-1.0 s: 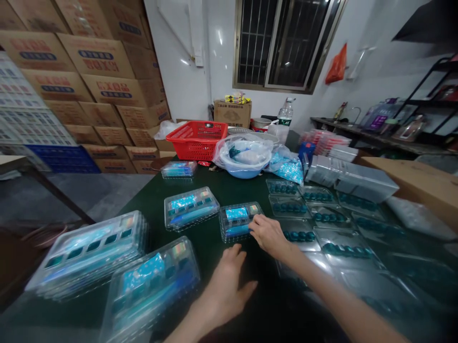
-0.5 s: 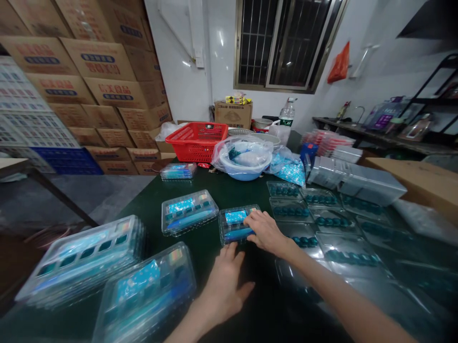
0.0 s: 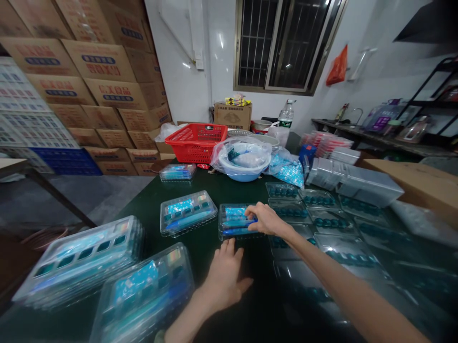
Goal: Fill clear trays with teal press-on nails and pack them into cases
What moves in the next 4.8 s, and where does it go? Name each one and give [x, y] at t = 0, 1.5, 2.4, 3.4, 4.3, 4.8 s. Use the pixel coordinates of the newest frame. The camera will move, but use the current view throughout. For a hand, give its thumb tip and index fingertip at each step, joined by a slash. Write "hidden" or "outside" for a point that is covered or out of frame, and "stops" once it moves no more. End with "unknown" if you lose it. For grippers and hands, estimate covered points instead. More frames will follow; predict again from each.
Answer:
clear tray with blue pen and teal packet: [239, 220] [251, 295] [251, 295] [243, 279] [241, 275] [236, 277]
clear lid with teal nails: [301, 276] [312, 292] [246, 296] [245, 275] [242, 271] [237, 274]
right hand: [250, 229]/[248, 217] [333, 330]/[315, 317] outside outside/[301, 341] [295, 325]/[285, 300] [283, 321]/[273, 305]

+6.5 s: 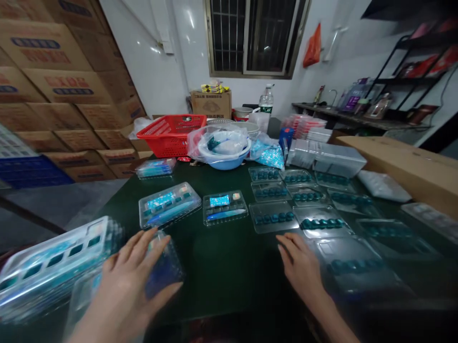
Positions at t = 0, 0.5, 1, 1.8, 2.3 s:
clear tray with blue pen and teal packet: [136, 281] [123, 286] stops
clear tray with blue pen and teal packet: [225, 207] [226, 205] [227, 218] stops
clear lid with teal nails: [136, 278] [123, 283] stops
clear lid with teal nails: [273, 217] [275, 234] [280, 251] [199, 244] [218, 203]
left hand: [175, 275]/[172, 239] [228, 233]/[227, 217] [232, 266]/[233, 241] [174, 252]/[197, 220] [231, 208]/[225, 191]
right hand: [282, 247]/[277, 238] [282, 250]/[277, 254] [295, 280]/[288, 281] [223, 302]/[214, 285] [269, 267]/[263, 256]

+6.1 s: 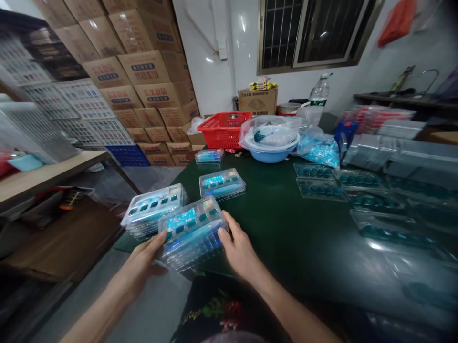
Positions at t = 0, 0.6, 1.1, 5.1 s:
clear tray with blue pen and teal packet: [192, 225] [214, 219] [233, 193] [227, 170]
clear lid with teal nails: [192, 222] [214, 217] [231, 191] [228, 168]
stack of packed clear nail cases: [194, 238] [216, 231] [234, 202] [228, 176]
small stack of clear trays with pens: [209, 156] [209, 156] [209, 156] [178, 190]
left hand: [171, 235]/[175, 235] [196, 224]/[200, 227] [218, 194]/[219, 200] [170, 178]/[194, 175]
right hand: [224, 232]/[225, 212] [245, 240]/[243, 213] [255, 209]/[256, 189] [229, 195]/[228, 196]

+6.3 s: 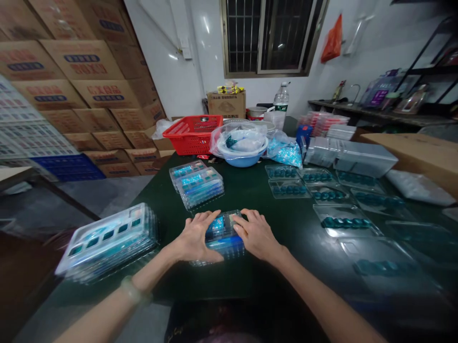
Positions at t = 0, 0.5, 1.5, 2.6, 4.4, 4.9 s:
small stack of clear trays with pens: [220, 238] [217, 235] [194, 231] stops
clear tray with blue pen and teal packet: [220, 233] [216, 231] hidden [262, 247] [261, 249] [254, 202]
clear lid with teal nails: [289, 190] [289, 190] [289, 190] [216, 238] [260, 247] [254, 201]
right hand: [238, 225]/[234, 218] [234, 222]/[230, 216] [267, 200]/[263, 196] [227, 270]/[226, 283] [305, 266]/[302, 256] unknown

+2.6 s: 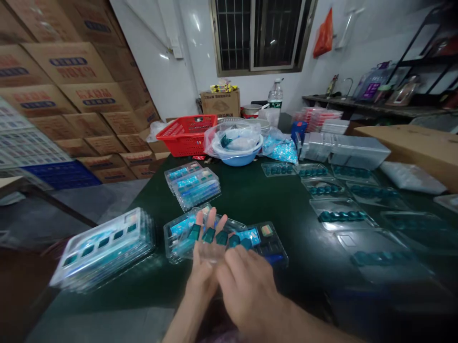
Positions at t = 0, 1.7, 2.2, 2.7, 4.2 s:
clear tray with blue pen and teal packet: [259, 246] [259, 247] [251, 201] [243, 198] [243, 198]
clear lid with teal nails: [213, 239] [259, 246] [251, 199] [243, 196] [243, 196]
clear tray with blue pen and teal packet: [186, 230] [186, 230] [186, 230] [192, 232] [256, 251]
left hand: [214, 247]/[207, 212] [284, 278]/[273, 227] [267, 218]/[258, 187] [226, 226]/[220, 196] [254, 278]/[254, 239]
right hand: [225, 271]/[224, 284] [303, 262]/[300, 252] unknown

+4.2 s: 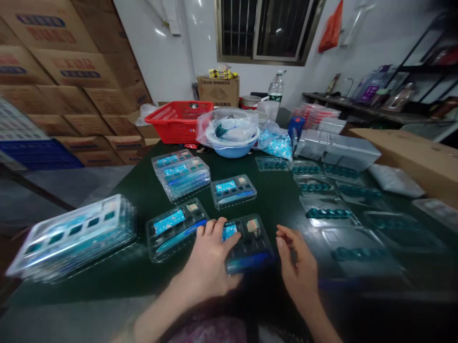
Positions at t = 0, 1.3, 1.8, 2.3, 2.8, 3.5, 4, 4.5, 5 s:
clear tray with blue pen and teal packet: [242, 245] [244, 231] [224, 227] [241, 244] stops
small beige square piece: hidden [259, 224] [260, 224] [282, 221] [215, 240] [210, 238] [216, 242] [226, 240] [224, 240]
left hand: [238, 272]/[241, 233] [245, 254]/[246, 217] [225, 246]/[223, 212] [248, 270]/[241, 227] [213, 242]/[218, 241] [208, 242]/[208, 248] [188, 208]/[187, 210] [181, 206]/[181, 209] [189, 206]/[186, 210]
right hand: [281, 243]/[277, 230] [283, 229]/[277, 218] [259, 224]/[259, 226] [285, 222]/[285, 219] [225, 239]/[219, 235] [215, 239]/[215, 237] [220, 237]/[221, 239] [228, 237]/[228, 237] [228, 237]/[228, 236]

